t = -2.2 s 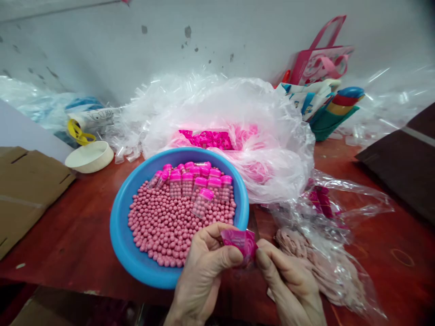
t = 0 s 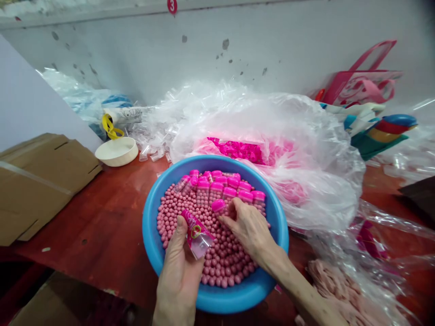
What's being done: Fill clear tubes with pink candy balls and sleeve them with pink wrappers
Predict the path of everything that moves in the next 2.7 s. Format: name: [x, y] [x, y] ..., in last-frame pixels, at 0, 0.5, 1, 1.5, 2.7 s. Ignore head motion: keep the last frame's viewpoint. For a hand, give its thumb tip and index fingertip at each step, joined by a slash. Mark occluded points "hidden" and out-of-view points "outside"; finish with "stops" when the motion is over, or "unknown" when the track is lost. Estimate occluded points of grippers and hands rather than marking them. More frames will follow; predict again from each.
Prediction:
pink printed wrapper sleeve: [196, 233] [193, 233] [193, 230] hidden [214, 229]
clear candy tube with pink cap: [223, 214] [221, 238] [225, 264] [216, 274] [228, 263]
right hand: [221, 213]/[226, 210] [216, 237]/[212, 219] [223, 260]/[222, 233] [216, 268]/[215, 240] [225, 262]/[221, 251]

